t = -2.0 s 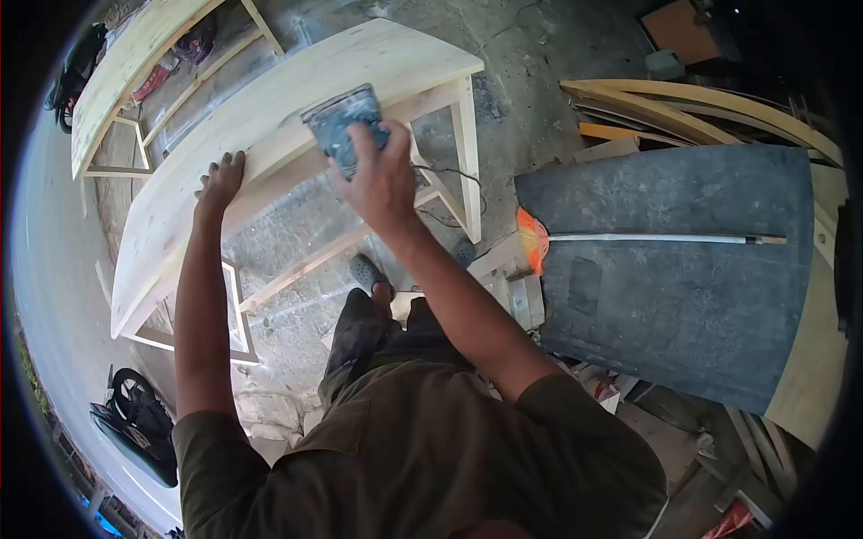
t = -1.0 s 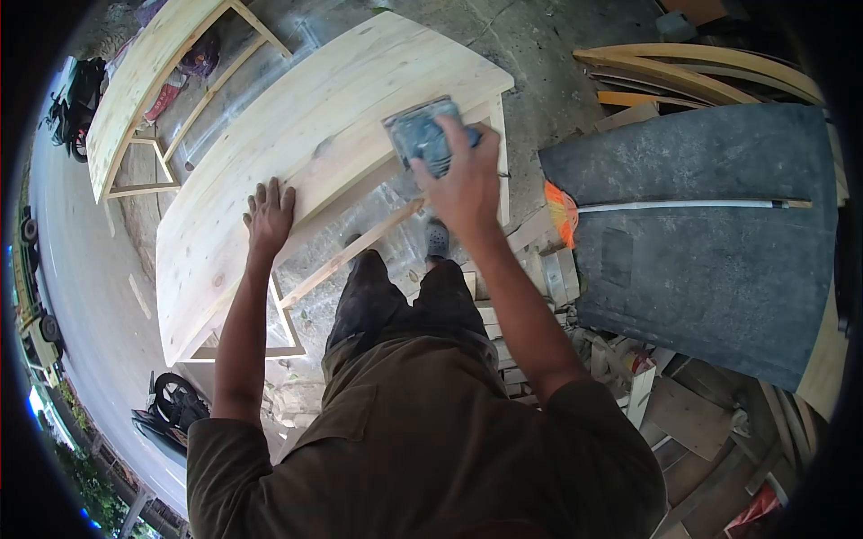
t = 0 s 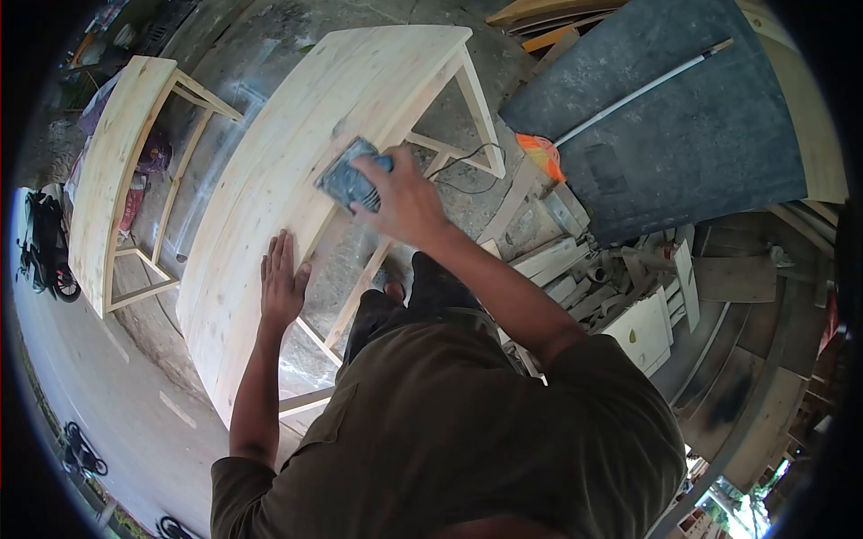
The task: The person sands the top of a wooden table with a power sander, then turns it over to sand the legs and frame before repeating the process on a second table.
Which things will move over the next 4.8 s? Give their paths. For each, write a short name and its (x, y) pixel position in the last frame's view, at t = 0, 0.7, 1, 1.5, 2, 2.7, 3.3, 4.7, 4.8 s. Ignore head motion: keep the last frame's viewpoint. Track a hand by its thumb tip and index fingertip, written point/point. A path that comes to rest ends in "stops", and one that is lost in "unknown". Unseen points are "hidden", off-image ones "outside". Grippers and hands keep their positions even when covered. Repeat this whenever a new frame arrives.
blue power sander: (353, 177) (336, 254) (428, 108) (443, 106) (371, 255) (355, 295) (504, 46) (266, 329) (285, 280)
left hand: (307, 266)/(289, 236) (288, 239)/(278, 217) (292, 233)/(286, 212) (296, 231)/(283, 211) (313, 301)/(304, 268) (305, 310)/(300, 284) (320, 317)/(310, 289) (201, 383)/(210, 390) (199, 382)/(207, 390)
right hand: (362, 211)/(359, 159) (350, 298)/(349, 271) (421, 125)/(461, 99) (446, 112)/(479, 99) (369, 267)/(411, 245) (349, 318)/(387, 292) (512, 33)/(541, 17) (279, 346)/(283, 323) (289, 294)/(309, 262)

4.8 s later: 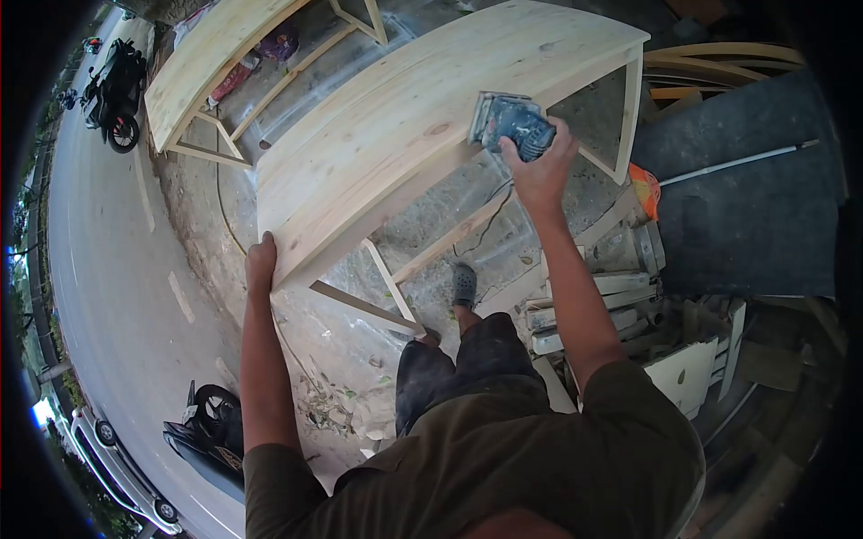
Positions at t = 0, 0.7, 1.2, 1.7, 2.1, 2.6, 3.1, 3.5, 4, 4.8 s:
blue power sander: (511, 125) (395, 218) (321, 342) (313, 345) (507, 214) (599, 153) (618, 123) (469, 229) (382, 264) (518, 156)
left hand: (267, 231)/(265, 250) (275, 232)/(264, 249) (297, 272)/(290, 260) (303, 262)/(282, 247) (362, 309)/(356, 262) (432, 253)/(429, 212) (432, 250)/(431, 210) (371, 295)/(351, 256) (319, 326)/(295, 302) (312, 335)/(295, 310)
right hand: (505, 142)/(553, 118) (389, 241)/(426, 217) (316, 357)/(347, 353) (306, 365)/(335, 353) (498, 230)/(551, 222) (593, 164)/(633, 155) (617, 123)/(649, 107) (468, 244)/(493, 188) (373, 264)/(361, 197) (492, 146)/(514, 94)

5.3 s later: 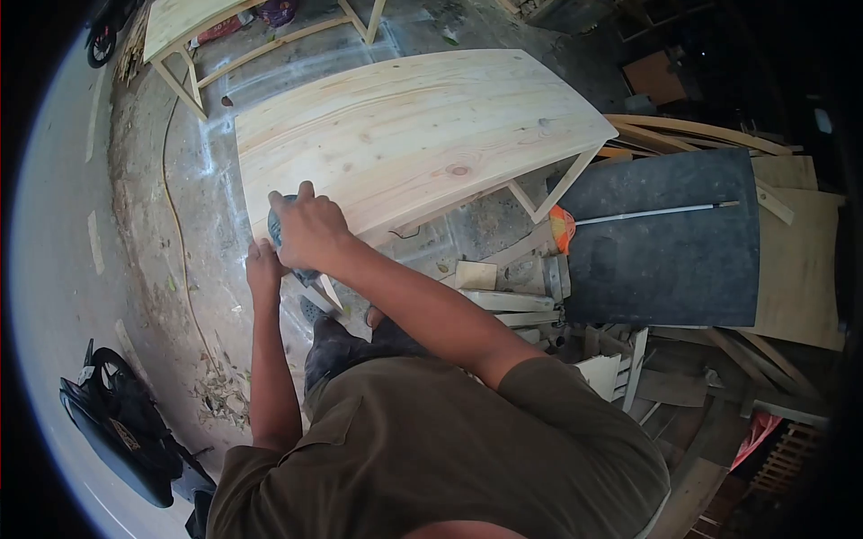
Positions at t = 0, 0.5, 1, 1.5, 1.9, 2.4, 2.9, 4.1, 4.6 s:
blue power sander: (286, 232) (524, 226) (563, 256) (586, 255) (614, 221) (612, 182) (622, 196) (617, 239) (627, 221)
left hand: (264, 239)/(266, 238) (298, 293)/(289, 312) (318, 342)/(311, 356) (464, 304)/(438, 290) (550, 259)/(548, 233) (562, 225)/(549, 238) (590, 200)/(591, 188) (589, 158)/(584, 150) (597, 193)/(591, 176)
right hand: (290, 247)/(280, 199) (520, 235)/(537, 198) (562, 254)/(587, 242) (585, 252)/(608, 248) (613, 220)/(630, 212) (612, 191)/(613, 173) (623, 199)/(622, 185) (622, 240)/(615, 240) (628, 225)/(628, 213)

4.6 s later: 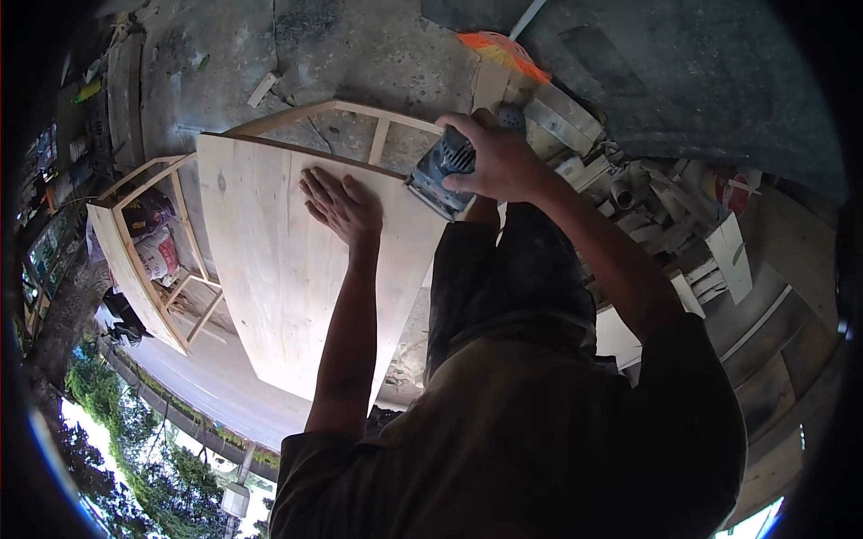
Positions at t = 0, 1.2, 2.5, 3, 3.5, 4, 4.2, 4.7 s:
blue power sander: (445, 172) (189, 116) (194, 135) (206, 143) (215, 152) (243, 120) (359, 135) (460, 151)
left hand: (350, 173)/(313, 167) (238, 164)/(223, 177) (242, 163)/(223, 171) (232, 179)/(221, 188) (207, 181)/(201, 191) (209, 174)/(200, 183) (218, 149)/(206, 142) (374, 178)/(367, 190)
right hand: (453, 181)/(446, 122) (181, 111)/(193, 93) (176, 150)/(182, 140) (217, 144)/(195, 116) (230, 156)/(198, 126) (231, 109)/(245, 88) (353, 124)/(361, 105) (473, 142)/(469, 101)

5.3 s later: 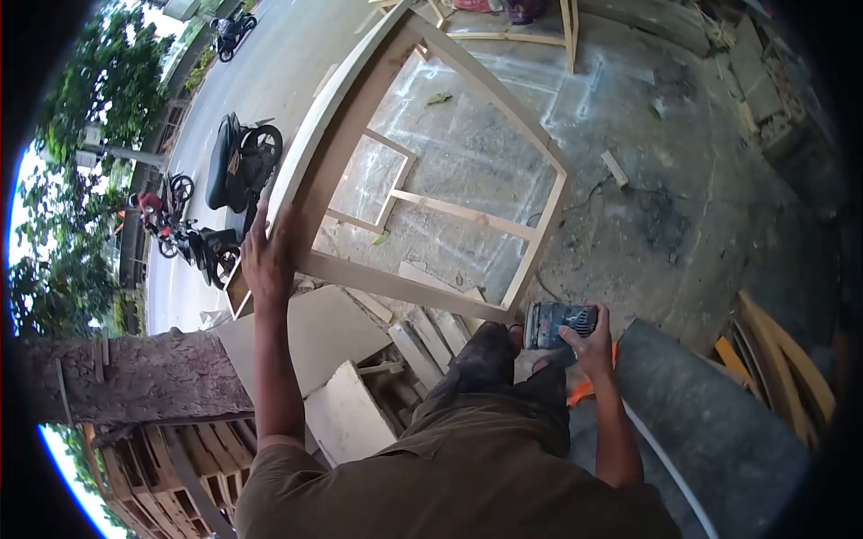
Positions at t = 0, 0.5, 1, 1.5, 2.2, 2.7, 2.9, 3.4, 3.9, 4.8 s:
blue power sander: (557, 325) (496, 152) (592, 115) (576, 40) (564, 41) (589, 49) (571, 49) (499, 52) (493, 99) (493, 149)
pale wooden table: (364, 148) (333, 163) (379, 194) (380, 188) (311, 158) (384, 182) (380, 182) (368, 159) (423, 148) (452, 169)
left hand: (282, 235)/(277, 203) (239, 222)/(258, 228) (397, 269)/(381, 287) (504, 260)/(490, 266) (468, 68)/(461, 82) (531, 150)/(518, 159) (527, 150)/(510, 167) (386, 44)/(397, 59) (359, 30)/(367, 52) (400, 48)/(403, 53)
right hand: (563, 330)/(588, 304) (498, 155)/(531, 114) (589, 105)/(612, 88) (580, 35)/(591, 21) (565, 38)/(572, 20) (592, 44)/(597, 29) (573, 44)/(573, 28) (492, 41)/(492, 46) (483, 93)/(484, 114) (483, 145)/(488, 171)

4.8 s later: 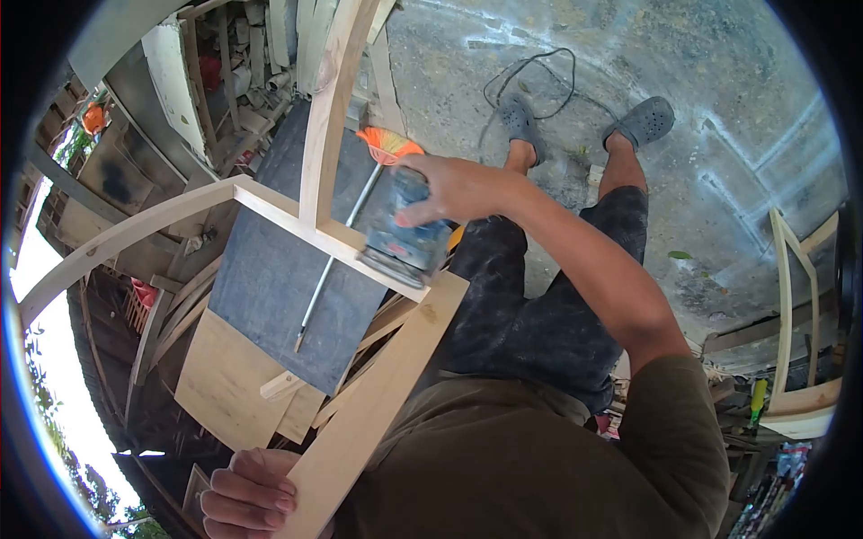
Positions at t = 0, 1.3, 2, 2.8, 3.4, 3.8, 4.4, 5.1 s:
blue power sander: (407, 232) (399, 209) (427, 216) (412, 277) (356, 322) (450, 241) (248, 522) (457, 242)
pale wooden table: (290, 222) (308, 209) (321, 209) (325, 222) (284, 243) (309, 241) outside (257, 455)
left hand: outside/(257, 531) (290, 507)/(296, 497) (279, 511)/(286, 496) (281, 530)/(289, 500) outside/(210, 507) outside/(208, 498) outside outside/(275, 503)
right hand: (400, 226)/(398, 176) (391, 210)/(408, 162) (426, 210)/(449, 164) (405, 276)/(409, 208) (334, 318)/(345, 216) (436, 230)/(462, 184) outside/(149, 386) (446, 242)/(455, 172)

